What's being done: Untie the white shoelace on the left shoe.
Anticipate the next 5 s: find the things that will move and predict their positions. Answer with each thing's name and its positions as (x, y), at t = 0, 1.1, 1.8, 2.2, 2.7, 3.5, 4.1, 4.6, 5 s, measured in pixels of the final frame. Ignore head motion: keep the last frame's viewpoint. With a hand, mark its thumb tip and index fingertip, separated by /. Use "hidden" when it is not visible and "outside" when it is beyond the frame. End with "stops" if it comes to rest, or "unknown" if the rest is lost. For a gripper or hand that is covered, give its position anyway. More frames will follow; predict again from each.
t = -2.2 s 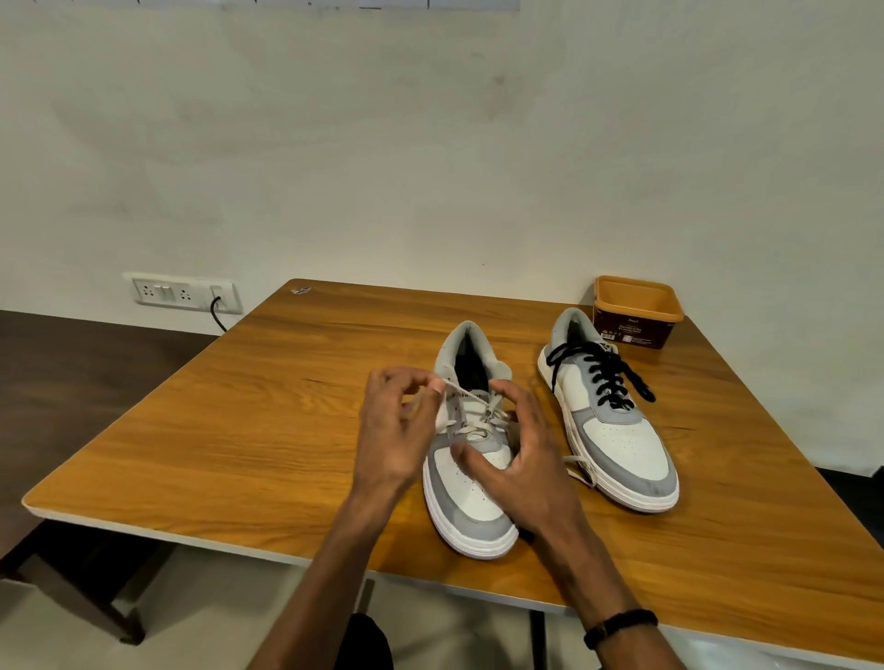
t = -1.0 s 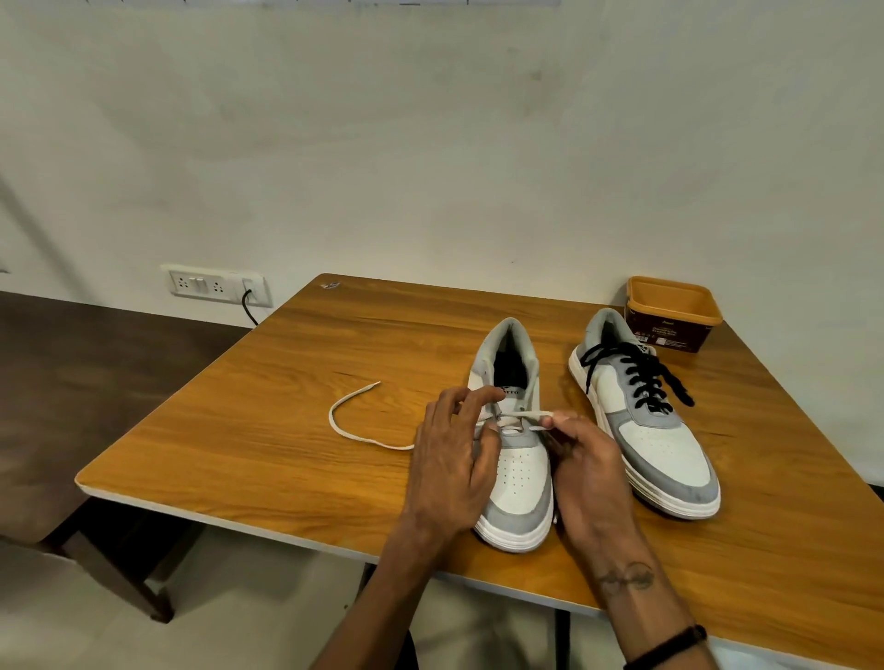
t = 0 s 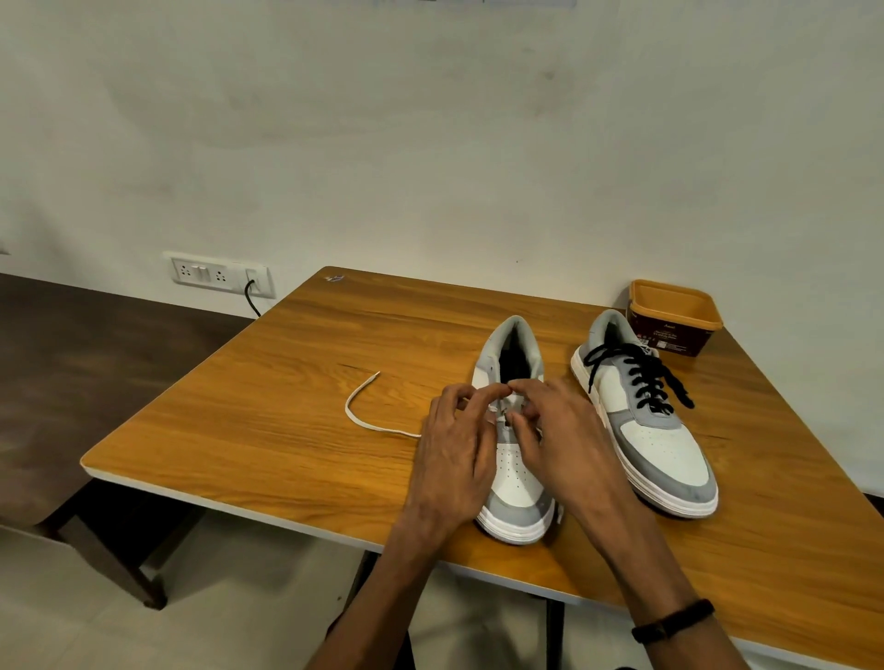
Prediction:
white shoelace: (503, 412) (509, 422) (571, 426) (560, 442) (561, 434) (524, 418) (464, 400) (382, 417) (416, 450)
left hand: (488, 413)/(501, 384) (494, 414)/(501, 387) (487, 416)/(498, 387) (488, 416)/(497, 387) (496, 412)/(499, 387) (504, 397)/(512, 415) (403, 350)/(389, 384) (244, 366)/(241, 395) (356, 383)/(349, 379)
right hand: (509, 409)/(507, 382) (511, 423)/(512, 415) (617, 352)/(601, 357) (568, 410)/(570, 414) (579, 423)/(578, 436) (499, 451)/(526, 384) (499, 455)/(524, 386) (499, 453)/(528, 386) (499, 444)/(509, 396)

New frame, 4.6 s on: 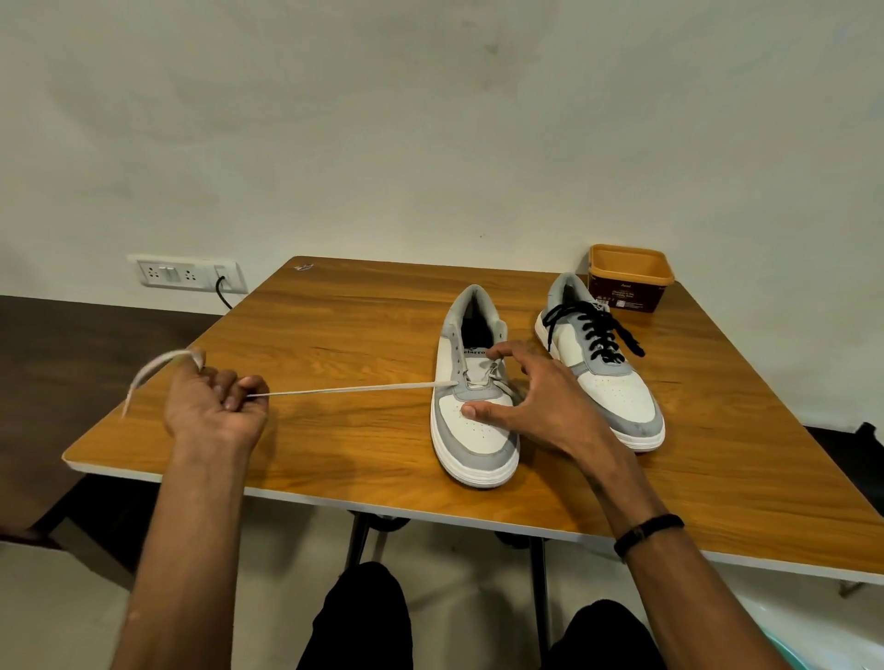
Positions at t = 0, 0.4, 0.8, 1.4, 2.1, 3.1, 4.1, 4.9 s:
white shoelace: (352, 388) (389, 418) (493, 381) (506, 375) (497, 375) (514, 376) (518, 385) (520, 369)
left hand: (213, 350)/(211, 376) (325, 360)/(319, 357) (450, 374)/(446, 336) (493, 387)/(484, 377) (489, 387)/(480, 380) stops
right hand: (462, 409)/(488, 348) (463, 402)/(471, 358) (507, 389)/(505, 379) (536, 354)/(527, 356) (502, 372)/(500, 369) (507, 369)/(518, 382) (514, 385)/(518, 374) (531, 351)/(533, 360)

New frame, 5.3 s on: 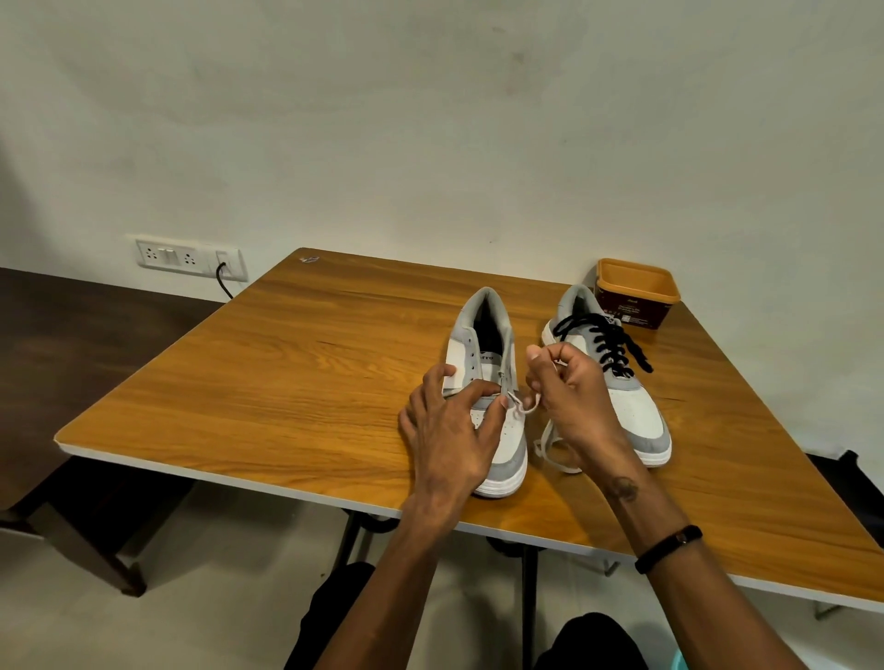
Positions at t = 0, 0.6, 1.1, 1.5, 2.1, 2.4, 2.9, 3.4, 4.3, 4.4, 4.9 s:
white shoelace: (543, 421) (534, 379) (532, 432) (529, 445) (551, 467) (565, 471) (569, 467) (559, 448) (544, 466) (561, 474) (657, 522)
left hand: (502, 398)/(493, 391) (502, 397)/(492, 389) (503, 399)/(493, 390) (502, 398)/(493, 390) (502, 398)/(493, 389) (503, 399)/(494, 389) (502, 397)/(493, 391) (550, 429)/(533, 402) (569, 481)/(574, 441) (584, 478)/(587, 458) (709, 532)/(717, 525)
right hand: (530, 346)/(526, 368) (524, 371)/(531, 377) (541, 359)/(535, 374) (521, 403)/(524, 412) (525, 359)/(520, 386) (522, 367)/(522, 387) (525, 391)/(527, 396) (573, 415)/(557, 412) (578, 472)/(565, 461) (592, 480)/(580, 473) (740, 552)/(728, 540)

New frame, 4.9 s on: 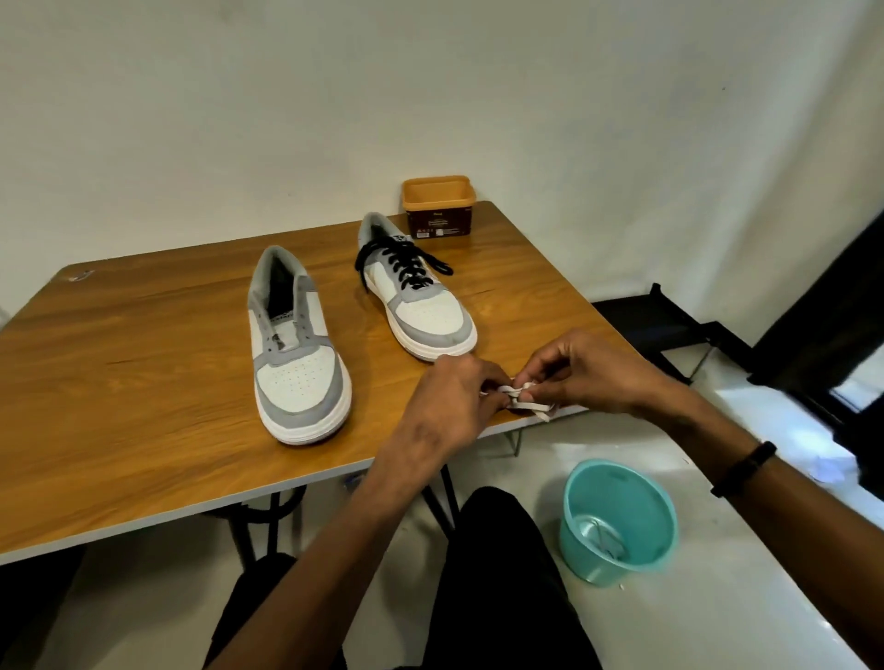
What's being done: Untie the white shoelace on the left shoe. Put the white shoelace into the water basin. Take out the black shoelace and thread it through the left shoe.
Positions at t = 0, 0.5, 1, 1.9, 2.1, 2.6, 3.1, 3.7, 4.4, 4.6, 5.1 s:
white shoelace: (522, 399) (627, 461) (601, 534) (601, 534) (601, 534) hidden hidden hidden hidden hidden hidden
black shoelace: hidden hidden hidden hidden hidden hidden hidden (456, 247) (477, 261) (452, 207) (359, 229)
orange and brown plastic tub: (439, 206) (439, 206) (439, 206) (439, 206) (439, 206) (439, 206) (433, 203) (465, 239) (475, 255) (470, 244) (434, 204)
left hand: (509, 392)/(515, 384) (660, 445)/(668, 439) (644, 457)/(646, 449) (689, 379)/(677, 369) (612, 334)/(612, 335) (427, 254)/(427, 240) (434, 262)/(434, 259) (435, 227)/(430, 213) (469, 252)/(469, 249) (438, 200)/(437, 192) (354, 224)/(347, 218)
right hand: (528, 398)/(520, 392) (685, 452)/(678, 445) (665, 469)/(660, 449) (661, 337)/(653, 333) (596, 298)/(584, 297) (442, 245)/(429, 242) (445, 212)/(434, 187) (486, 247)/(476, 243) (497, 267)/(488, 253) (493, 265)/(479, 246) (451, 222)/(451, 212)

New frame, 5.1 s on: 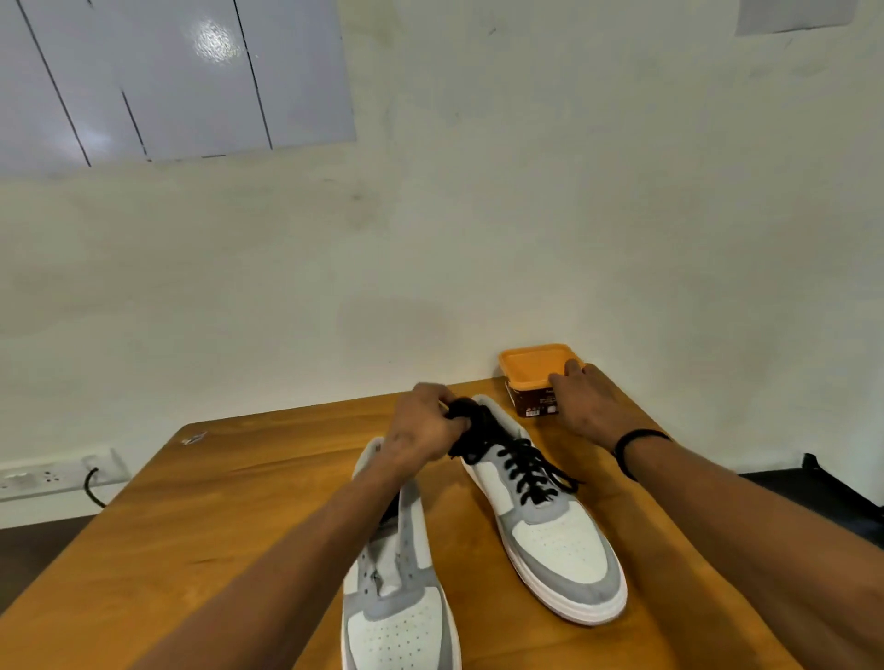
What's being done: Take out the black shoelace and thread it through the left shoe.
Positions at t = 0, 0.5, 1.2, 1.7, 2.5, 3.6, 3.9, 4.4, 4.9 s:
black shoelace: (470, 424) (447, 442) (437, 476) (407, 537) (401, 498) (355, 478) (277, 404) (331, 464) (359, 437)
grey and white sneaker with black laces: (540, 511) (540, 513) (585, 551) (592, 547) stops
left hand: (463, 415)/(455, 407) (438, 434)/(431, 424) (433, 451)/(421, 441) (407, 472)/(398, 444) (261, 504)/(238, 475) (331, 366)/(339, 412) (91, 365)/(100, 391) (334, 404)/(341, 397) (235, 474)/(245, 509)
right hand: (561, 400)/(558, 387) (467, 464)/(472, 405) (473, 530)/(496, 454) (451, 514)/(459, 473) (539, 437)/(530, 418) (336, 479)/(351, 474) (500, 427)/(498, 454) (308, 423)/(335, 406) (465, 398)/(468, 404)

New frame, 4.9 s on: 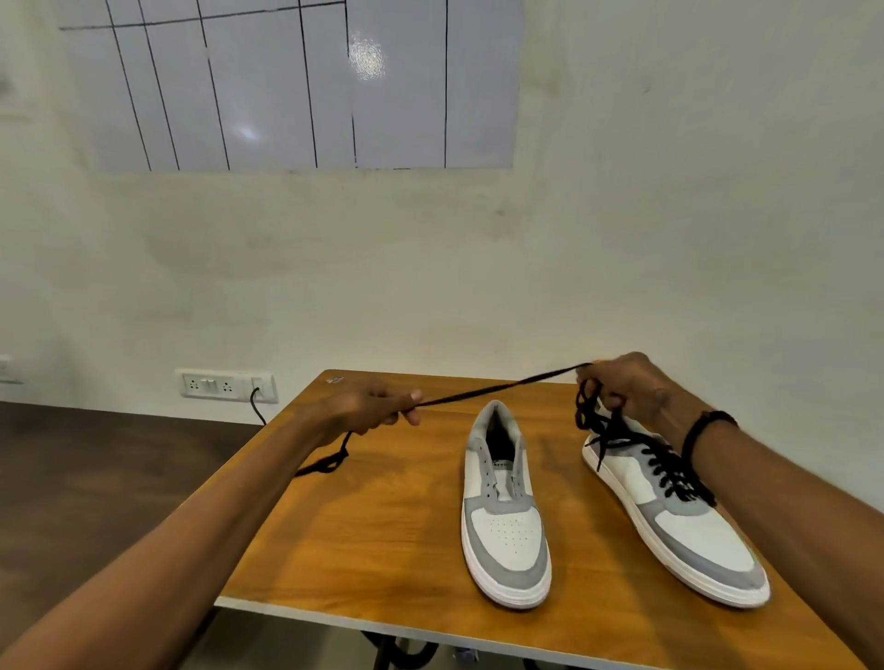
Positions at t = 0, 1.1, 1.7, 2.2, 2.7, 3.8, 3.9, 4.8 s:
black shoelace: (504, 385) (539, 400) (599, 484) (595, 509) (568, 516) (608, 517) (611, 519) (544, 496)
left hand: (419, 390)/(418, 416) (516, 276)/(494, 277) (629, 401)/(619, 415) (549, 416)/(553, 412) (534, 452)/(517, 445) (523, 496)/(508, 469) (519, 498)/(508, 470) (505, 478)/(507, 451)
right hand: (579, 379)/(581, 384) (594, 479)/(594, 484) (627, 379)/(609, 355) (606, 446)/(603, 421) (543, 473)/(537, 465) (530, 493)/(526, 487) (532, 495)/(529, 490) (516, 497)/(520, 451)

